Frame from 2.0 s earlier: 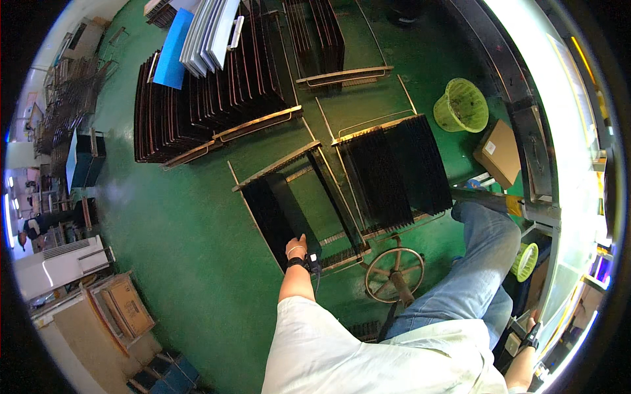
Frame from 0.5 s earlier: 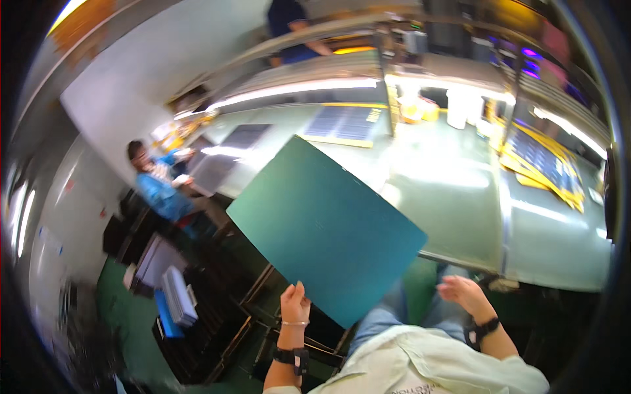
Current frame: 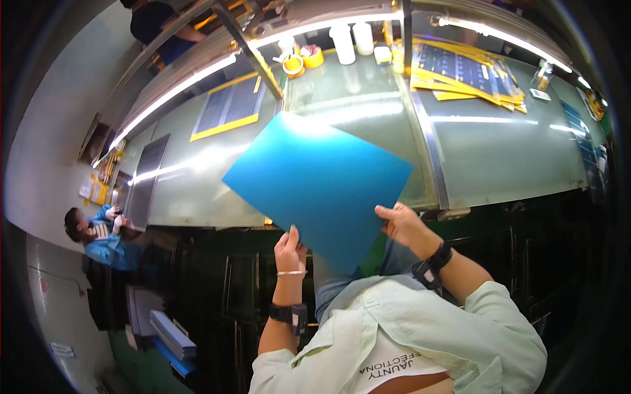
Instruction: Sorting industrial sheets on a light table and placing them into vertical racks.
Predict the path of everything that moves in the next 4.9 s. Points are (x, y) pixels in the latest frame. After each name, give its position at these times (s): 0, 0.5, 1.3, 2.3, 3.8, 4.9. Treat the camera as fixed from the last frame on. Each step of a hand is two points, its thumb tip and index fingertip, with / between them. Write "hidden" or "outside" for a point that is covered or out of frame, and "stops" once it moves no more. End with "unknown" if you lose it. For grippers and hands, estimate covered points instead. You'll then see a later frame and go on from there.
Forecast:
blue rectangular sheet: (317, 187) (299, 147) (354, 178) stops
thin stack of blue sheets: hidden hidden (474, 3) (483, 65) (493, 176) (522, 207)
transparent film with black grid pattern: hidden hidden hidden (482, 67) (485, 177) (522, 207)
left hand: (293, 228)/(298, 233) (262, 195)/(261, 188) (331, 233)/(340, 215) (333, 235)/(341, 217) unknown
right hand: (379, 207)/(372, 207) (418, 196)/(407, 197) (510, 61)/(498, 66) (519, 127)/(517, 120) (497, 231)/(489, 234) (572, 246)/(568, 239)

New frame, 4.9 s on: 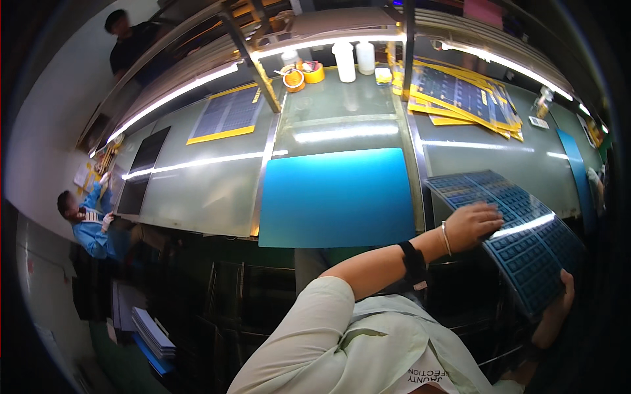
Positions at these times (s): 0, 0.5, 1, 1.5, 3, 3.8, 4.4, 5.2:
thin stack of blue sheets: (513, 234) (521, 157) (481, 201) (476, 209) (470, 205) (472, 182) stops
transparent film with black grid pattern: (513, 234) (521, 157) (481, 201) (476, 209) (497, 167) (434, 206) (348, 194) (339, 200)
left hand: (486, 234)/(502, 219) (491, 178)/(489, 185) (453, 194)/(454, 197) (453, 214)/(450, 225) (449, 240)/(456, 201) (369, 213)/(379, 207) (263, 231)/(262, 232) (253, 246)/(254, 246)
right hand: (562, 274)/(559, 267) (549, 256)/(545, 250) (522, 269)/(518, 260) (518, 263)/(516, 253) (537, 201)/(536, 200) (497, 264)/(500, 253) (423, 236)/(421, 234) (416, 242)/(419, 246)

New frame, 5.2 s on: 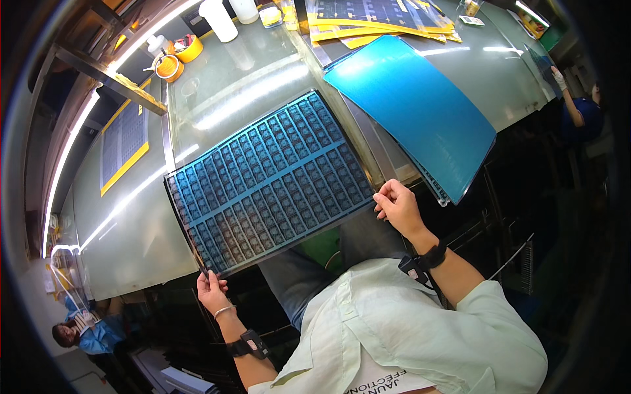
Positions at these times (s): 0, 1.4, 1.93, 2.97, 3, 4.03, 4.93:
blue rectangular sheet: (268, 184) (268, 184) (268, 184) (268, 184) (268, 184) (243, 191) (281, 183)
transparent film with black grid pattern: (268, 182) (268, 184) (270, 183) (274, 185) (276, 185) (255, 180) hidden
left hand: (209, 272)/(210, 270) (222, 265)/(228, 268) (227, 273)/(212, 277) (206, 183)/(185, 176) (206, 183)/(185, 176) (195, 276)/(183, 270) (244, 206)/(210, 181)
right hand: (378, 196)/(382, 198) (382, 193)/(378, 172) (331, 109)/(322, 93) (345, 116)/(334, 98) (347, 122)/(336, 104) (388, 161)/(373, 160) (416, 89)/(425, 72)

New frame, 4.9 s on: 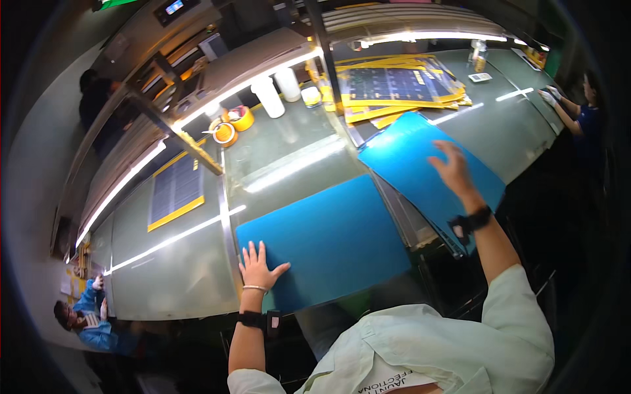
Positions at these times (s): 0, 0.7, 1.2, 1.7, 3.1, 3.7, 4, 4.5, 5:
thin stack of blue sheets: (432, 175) (435, 182) (448, 183) (439, 194) (440, 175) stops
transparent film with black circuit pattern: hidden hidden (455, 182) (444, 194) (408, 211) (321, 243) (322, 244) (317, 242) (313, 248)
left hand: (288, 263)/(258, 240) (335, 246)/(316, 218) (396, 190)/(435, 190) (404, 219)/(435, 219) (337, 256)/(337, 259) (251, 312)/(252, 313) (252, 313)/(250, 312) (250, 308)/(246, 306) (259, 313)/(253, 309)
right hand: (431, 160)/(437, 143) (487, 220)/(484, 219) (525, 219)/(521, 207) (442, 284)/(445, 270) (487, 245)/(486, 239) (410, 261)/(415, 261) (411, 262)/(416, 261) stops

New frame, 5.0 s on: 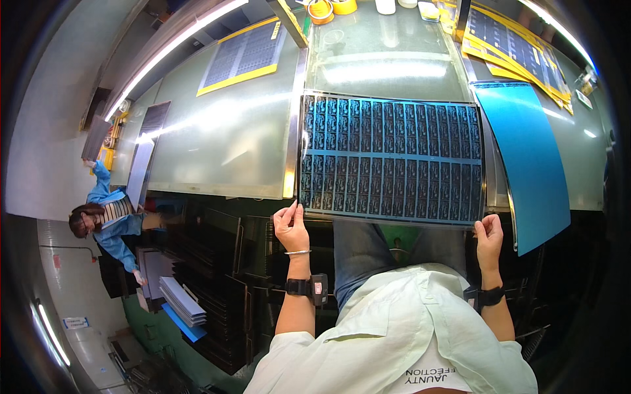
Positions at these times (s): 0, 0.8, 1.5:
transparent film with black circuit pattern: (390, 158) (397, 155) (402, 151)
left hand: (300, 207)/(295, 201) (305, 209)/(308, 220) (298, 211)/(300, 221)
right hand: (478, 222)/(483, 225) (476, 134)/(474, 121) (469, 81)/(471, 86)

